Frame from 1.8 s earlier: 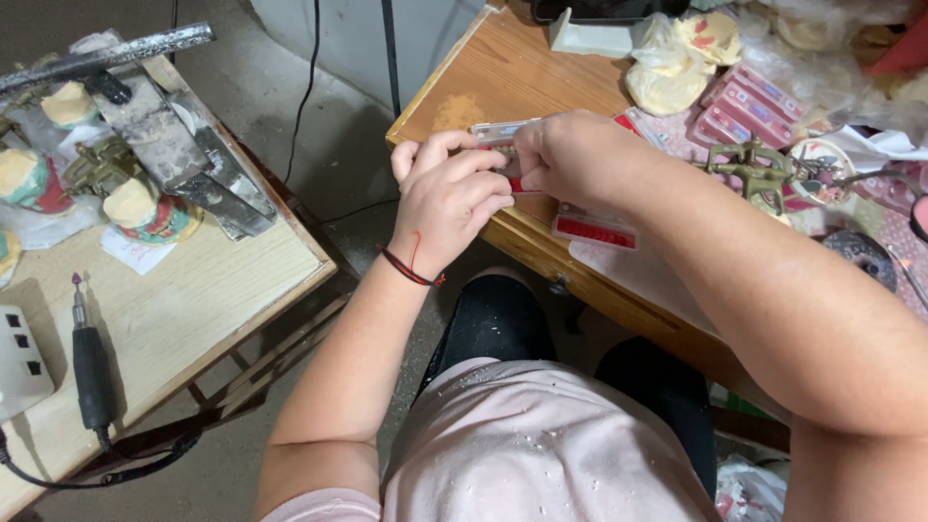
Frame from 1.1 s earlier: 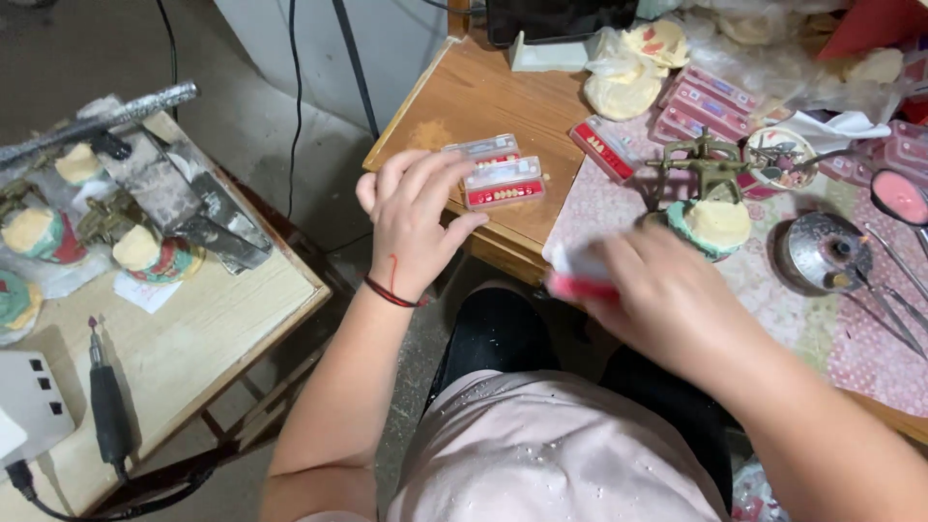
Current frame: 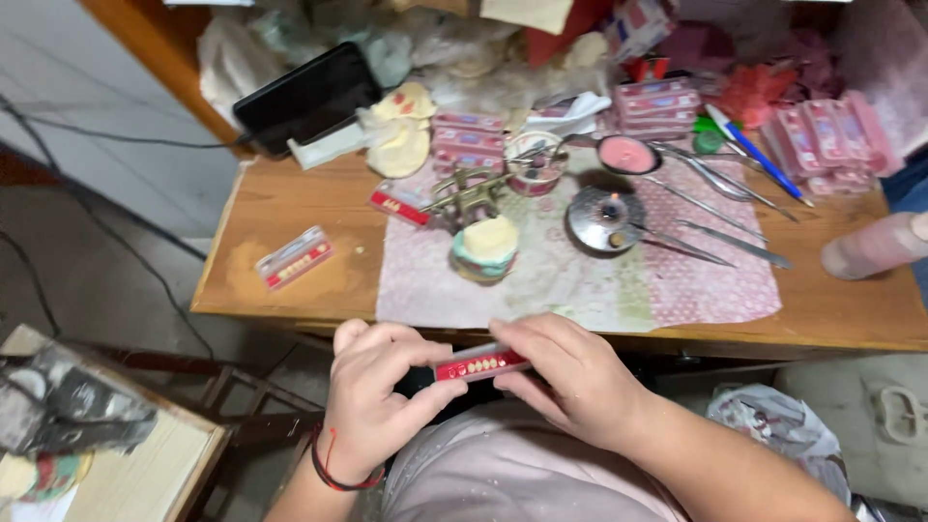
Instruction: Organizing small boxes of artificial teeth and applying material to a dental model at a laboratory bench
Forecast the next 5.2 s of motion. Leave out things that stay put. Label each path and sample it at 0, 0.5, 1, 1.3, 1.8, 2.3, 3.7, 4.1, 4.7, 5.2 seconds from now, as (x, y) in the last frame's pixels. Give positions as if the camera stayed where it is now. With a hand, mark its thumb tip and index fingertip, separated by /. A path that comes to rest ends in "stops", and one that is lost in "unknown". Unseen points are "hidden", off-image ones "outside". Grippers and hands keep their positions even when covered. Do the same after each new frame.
red and clear box of artificial teeth: (480, 362) (563, 339) (654, 227) (678, 95) (586, 122) (568, 112) (558, 107) stops
red and clear box of artificial teeth: (294, 258) (294, 258) (294, 258) (294, 258) (294, 258) (294, 258) (294, 258) (283, 252) (493, 337) (543, 325)
white handwritten paper slip: (568, 115) (568, 115) (568, 115) (570, 114) (448, 59) (342, 145) (310, 178) stops
left hand: (467, 381)/(449, 361) (559, 351)/(543, 341) (595, 271)/(590, 237) (511, 133)/(535, 141) (393, 111)/(431, 86) (286, 222)/(315, 201) (245, 229)/(289, 217) (285, 283)/(251, 232) (477, 374)/(476, 316) (540, 358)/(528, 304)
right hand: (498, 381)/(498, 326) (604, 347)/(587, 323) (688, 243)/(690, 257) (713, 119)/(716, 105) (609, 127)/(607, 115) (600, 125)/(599, 106) unknown

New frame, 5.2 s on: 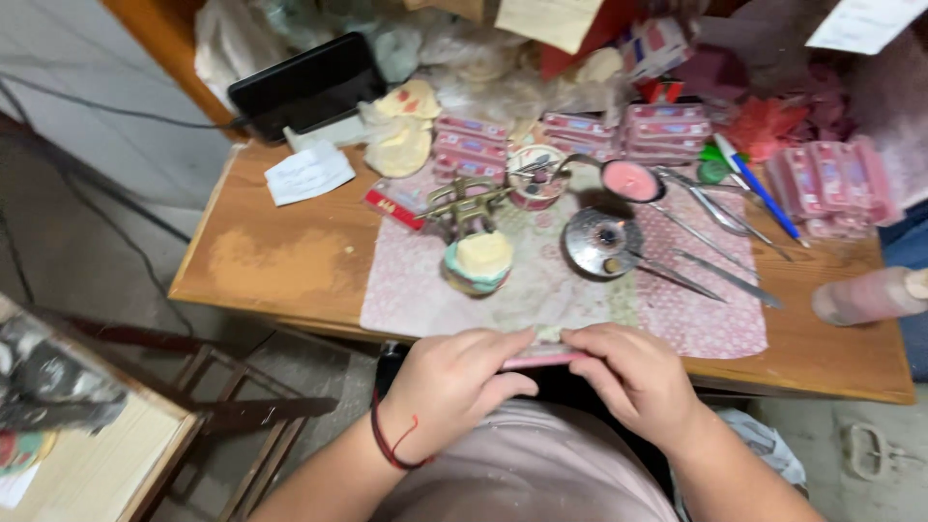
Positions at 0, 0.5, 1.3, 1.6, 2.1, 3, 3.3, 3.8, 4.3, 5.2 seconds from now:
red and clear box of artificial teeth: (542, 352) (588, 353) (617, 139) (635, 129) (667, 112) stops
red and clear box with three teeth: (397, 204) (397, 204) (397, 204) (397, 204) (400, 215) (458, 330) (488, 328) (516, 339) (484, 125) (470, 151)
left hand: (538, 390)/(530, 333) (544, 384)/(570, 367) (394, 352)/(379, 336) (362, 316)/(358, 302) (385, 231)/(374, 212) (450, 354)/(447, 325) (482, 343)/(479, 308) (493, 344)/(492, 326) (460, 160)/(448, 143) (567, 427)/(522, 304)
right hand: (576, 366)/(570, 339) (610, 371)/(599, 362) (591, 157)/(609, 134) (626, 131)/(621, 117) (712, 299)/(708, 288) (487, 322)/(484, 339) (522, 349)/(504, 309) (531, 351)/(525, 324) (596, 312)/(611, 268) (603, 335)/(639, 272)

